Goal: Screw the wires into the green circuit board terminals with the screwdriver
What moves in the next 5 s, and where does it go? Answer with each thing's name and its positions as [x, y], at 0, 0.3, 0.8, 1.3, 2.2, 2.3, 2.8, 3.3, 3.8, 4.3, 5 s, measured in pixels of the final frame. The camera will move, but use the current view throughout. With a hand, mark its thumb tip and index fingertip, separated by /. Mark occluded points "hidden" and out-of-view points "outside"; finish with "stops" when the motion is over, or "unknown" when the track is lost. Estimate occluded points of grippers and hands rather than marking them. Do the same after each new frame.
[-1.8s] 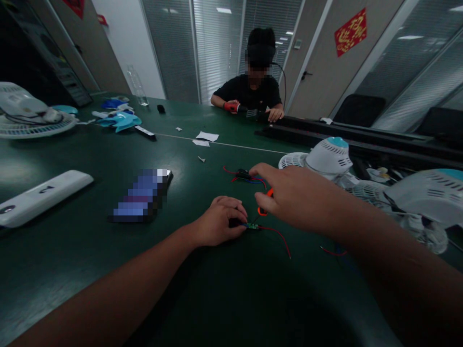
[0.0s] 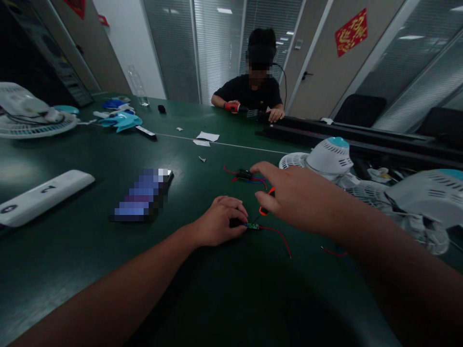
right hand: [260, 191]/[254, 171] [257, 194]/[251, 168] [257, 195]/[250, 168] [253, 189]/[254, 173] [257, 194]/[249, 171] [256, 195]/[249, 170] [257, 198]/[249, 170] [257, 197]/[251, 168] [248, 191]/[258, 173] [256, 189]/[252, 171] [257, 194]/[249, 169]

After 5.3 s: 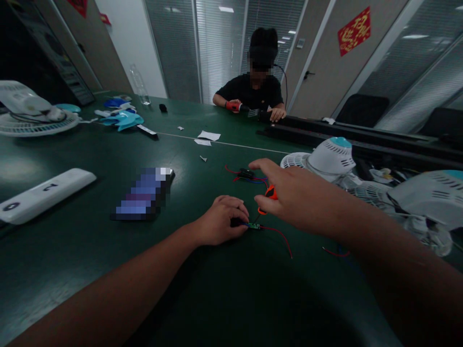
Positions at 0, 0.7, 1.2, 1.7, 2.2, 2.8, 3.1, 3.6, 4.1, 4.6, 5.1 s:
right hand: [258, 195]/[250, 167] [255, 197]/[249, 170] [259, 186]/[256, 178] [256, 194]/[249, 167] [257, 195]/[248, 168] [250, 183]/[255, 179] [258, 189]/[253, 174] [254, 194]/[248, 169] [255, 196]/[248, 168] [253, 198]/[249, 169] [256, 183]/[258, 181]

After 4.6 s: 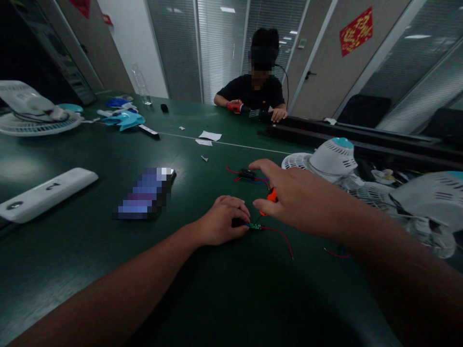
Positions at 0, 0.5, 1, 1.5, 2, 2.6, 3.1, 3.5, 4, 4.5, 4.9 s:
right hand: [254, 199]/[251, 169] [258, 183]/[260, 181] [261, 190]/[255, 168] [260, 193]/[253, 166] [258, 194]/[253, 164] [260, 181]/[260, 175] [260, 189]/[255, 163] [259, 191]/[254, 164] [260, 193]/[254, 164] [261, 195]/[257, 166] [257, 180]/[262, 179]

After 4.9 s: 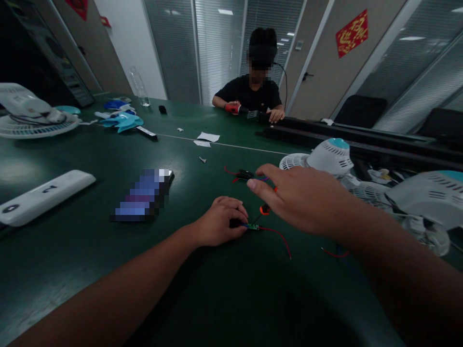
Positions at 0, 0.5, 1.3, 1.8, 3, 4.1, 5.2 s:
orange and black screwdriver: [266, 206] [268, 202] [268, 200] [269, 200] [267, 196] stops
right hand: [254, 181]/[259, 180] [258, 190]/[254, 168] [257, 194]/[253, 168] [254, 195]/[254, 171] [253, 194]/[259, 185] [256, 190]/[263, 191] [261, 187]/[261, 178]

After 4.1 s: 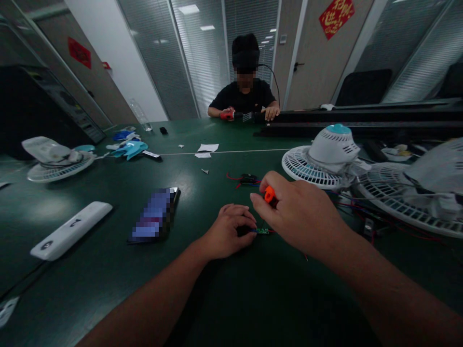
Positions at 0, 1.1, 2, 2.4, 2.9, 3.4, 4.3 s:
right hand: [256, 195]/[263, 194] [260, 190]/[260, 181] [248, 189]/[259, 199] [260, 190]/[260, 187] [259, 194]/[257, 186] [247, 189]/[261, 203] [260, 194]/[260, 178]

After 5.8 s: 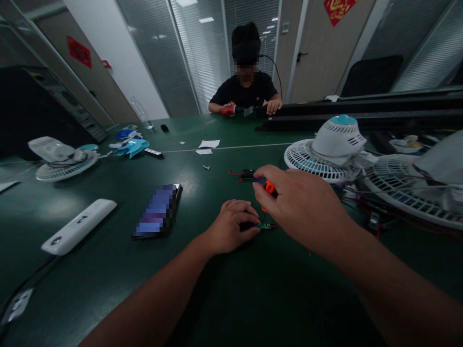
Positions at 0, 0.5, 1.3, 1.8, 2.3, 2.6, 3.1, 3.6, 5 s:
right hand: [261, 185]/[258, 179] [259, 186]/[255, 177] [254, 188]/[255, 188] [255, 185]/[256, 185] [257, 187]/[252, 183] [257, 189]/[251, 181] [257, 190]/[249, 179] [257, 192]/[248, 178] [242, 187]/[255, 193]

